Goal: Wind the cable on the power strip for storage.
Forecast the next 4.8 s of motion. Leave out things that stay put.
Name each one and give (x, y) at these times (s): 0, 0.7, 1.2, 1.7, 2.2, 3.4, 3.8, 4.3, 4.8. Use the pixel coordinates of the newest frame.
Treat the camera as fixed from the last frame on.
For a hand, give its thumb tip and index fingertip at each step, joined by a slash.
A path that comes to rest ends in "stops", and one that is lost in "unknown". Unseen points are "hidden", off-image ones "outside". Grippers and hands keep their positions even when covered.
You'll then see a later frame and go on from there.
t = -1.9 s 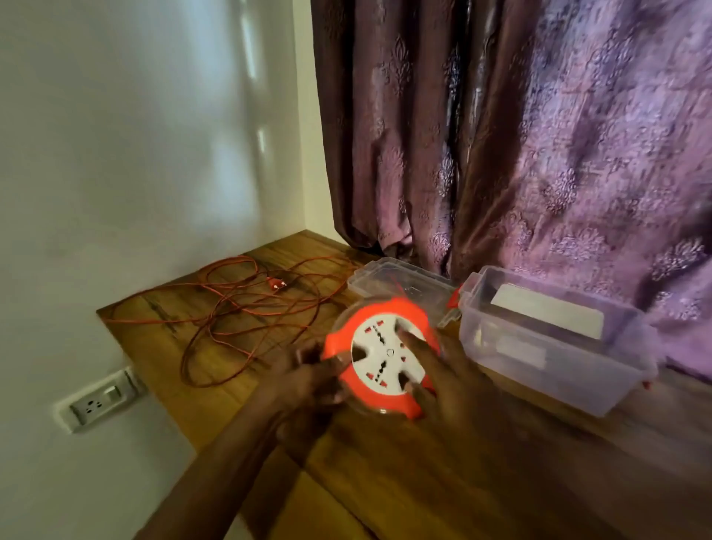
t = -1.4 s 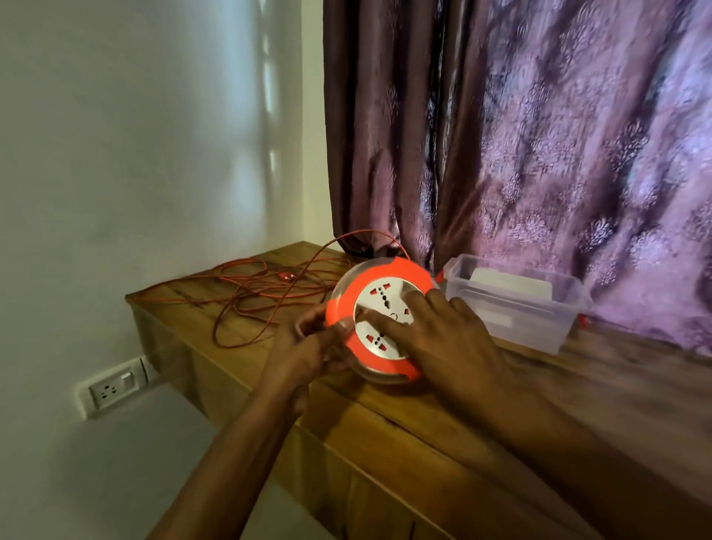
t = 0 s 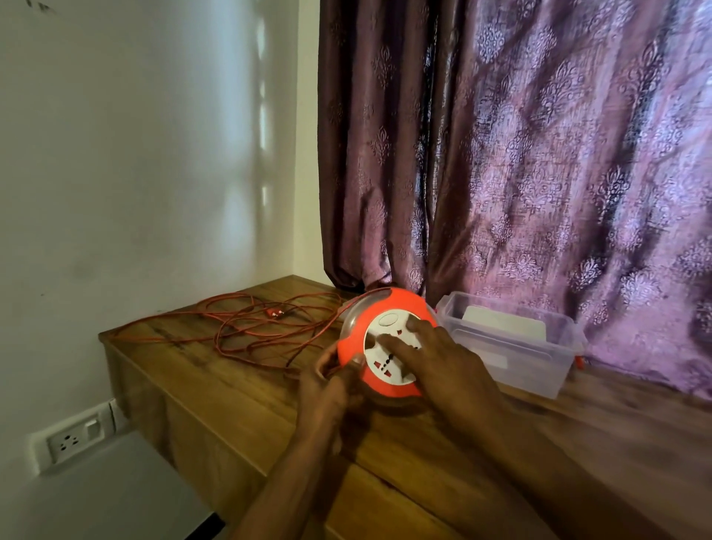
orange and white round power strip reel with cable: (392, 345) (388, 340) (396, 345) (386, 333) (404, 301) (395, 309) stops
left hand: (363, 357)/(357, 342) (359, 351)/(352, 336) (365, 359)/(357, 339) (359, 338)/(347, 326) (376, 304)/(370, 296) (368, 306)/(359, 295) (366, 304)/(353, 295) (368, 302)/(358, 290) (361, 301)/(353, 290)
right hand: (397, 375)/(378, 330) (387, 375)/(374, 324) (378, 352)/(402, 312) (381, 370)/(363, 329) (394, 306)/(410, 274) (391, 322)/(389, 292) (385, 337)/(376, 310) (393, 312)/(406, 284) (386, 329)/(376, 301)

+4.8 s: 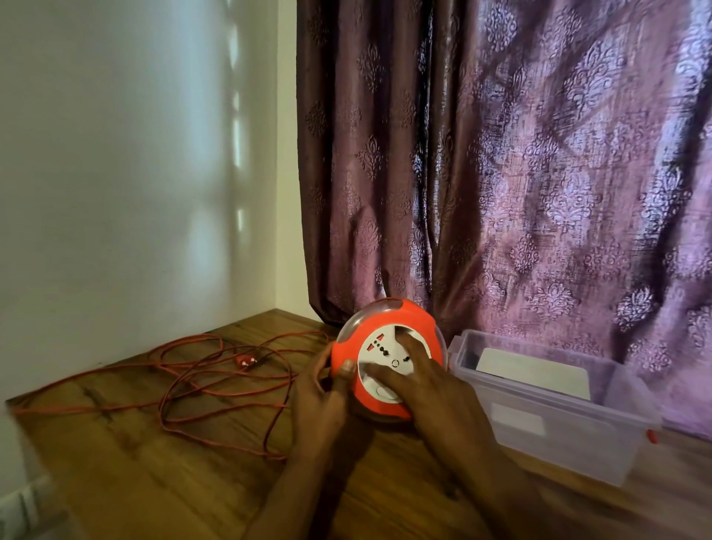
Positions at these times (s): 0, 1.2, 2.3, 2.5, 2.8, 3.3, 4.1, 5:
orange and white round power strip reel with cable: (390, 360) (399, 338) (410, 356) (403, 355) (396, 350) (400, 362) (386, 351) (386, 355)
left hand: (349, 353)/(339, 337) (381, 362)/(358, 339) (376, 363)/(366, 349) (366, 357)/(353, 340) (350, 354)/(345, 331) (361, 360)/(354, 344) (345, 356)/(342, 343) (345, 354)/(337, 343)
right hand: (383, 394)/(369, 354) (390, 351)/(420, 320) (396, 349)/(427, 337) (398, 347)/(422, 341) (376, 353)/(417, 332) (386, 354)/(422, 345) (366, 372)/(392, 319) (374, 385)/(367, 334)

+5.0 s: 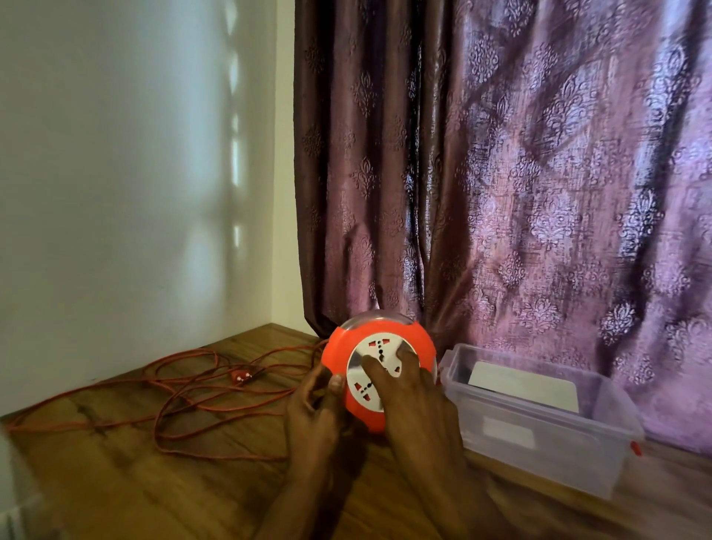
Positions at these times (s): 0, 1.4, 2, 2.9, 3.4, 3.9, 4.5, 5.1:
right hand: (368, 400)/(361, 349) (369, 393)/(375, 340) (365, 405)/(353, 357) (368, 410)/(346, 368) (367, 382)/(383, 339) (363, 409)/(352, 363) (367, 394)/(370, 344) (366, 398)/(364, 346)

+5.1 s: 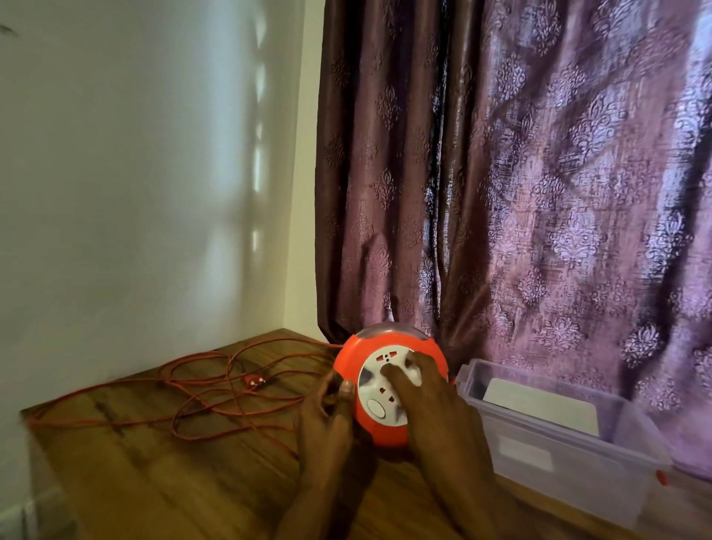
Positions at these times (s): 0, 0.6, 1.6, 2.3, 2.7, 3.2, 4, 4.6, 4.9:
orange and white round power strip reel with cable: (392, 383) (402, 388) (393, 384) (402, 388) (393, 382) (406, 390) (408, 390) (399, 387) (406, 395)
left hand: (347, 372)/(339, 362) (355, 378)/(347, 365) (347, 373)/(341, 364) (356, 379)/(350, 364) (352, 371)/(346, 361) (364, 380)/(359, 364) (362, 381)/(355, 364) (360, 374)/(354, 362) (368, 376)/(361, 363)
right hand: (386, 410)/(384, 358) (390, 391)/(414, 354) (389, 419)/(369, 374) (398, 383)/(422, 368) (381, 412)/(376, 359) (407, 378)/(427, 379) (398, 385)/(426, 363) (389, 411)/(388, 356) (408, 387)/(420, 373)

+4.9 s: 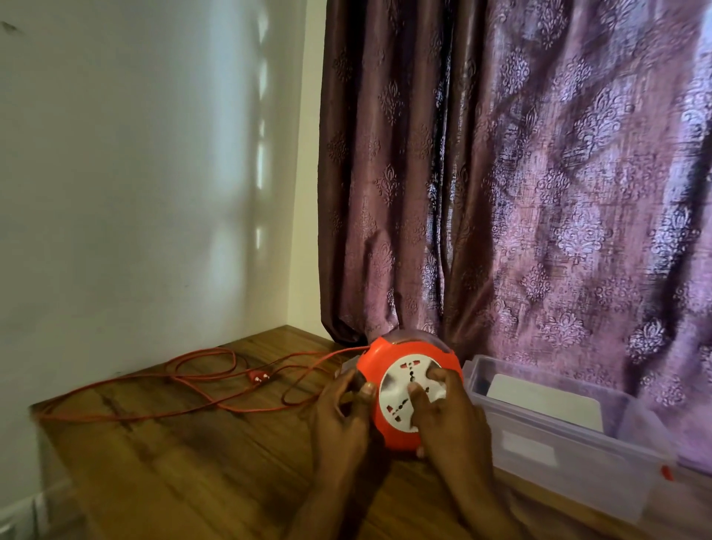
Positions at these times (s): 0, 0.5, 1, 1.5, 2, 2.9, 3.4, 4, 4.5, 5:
orange and white round power strip reel with cable: (409, 390) (401, 384) (410, 389) (399, 381) (402, 383) (409, 385) (398, 379) (411, 387) stops
left hand: (372, 371)/(365, 359) (357, 376)/(351, 363) (368, 375)/(365, 363) (359, 373)/(357, 364) (361, 376)/(356, 363) (369, 375)/(360, 358) (361, 375)/(353, 360) (377, 375)/(364, 362) (365, 383)/(365, 374) (370, 376)/(365, 360)
right hand: (412, 383)/(424, 369) (393, 405)/(393, 353) (401, 383)/(429, 372) (394, 404)/(389, 350) (399, 386)/(419, 363) (400, 382)/(427, 370) (385, 395)/(393, 346) (414, 377)/(425, 378) (394, 403)/(393, 351) (412, 374)/(424, 379)

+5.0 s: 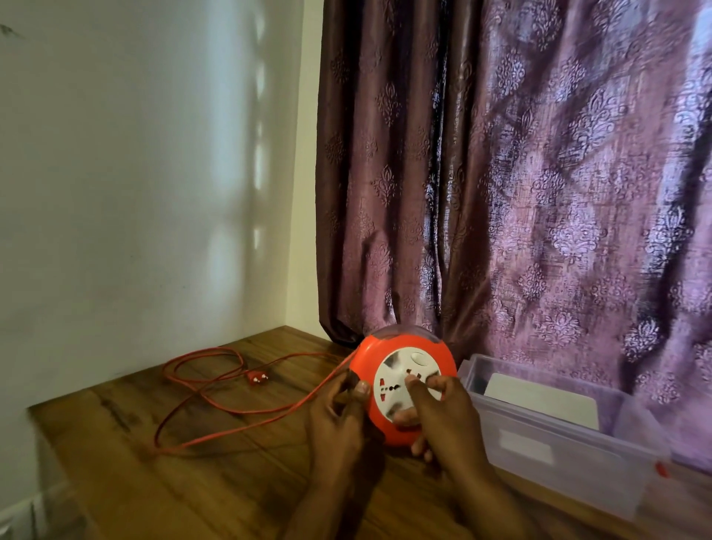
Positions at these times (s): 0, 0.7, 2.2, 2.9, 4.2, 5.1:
right hand: (410, 374)/(422, 378) (386, 395)/(404, 348) (408, 382)/(430, 366) (409, 374)/(429, 364) (391, 410)/(385, 359) (401, 392)/(400, 349)

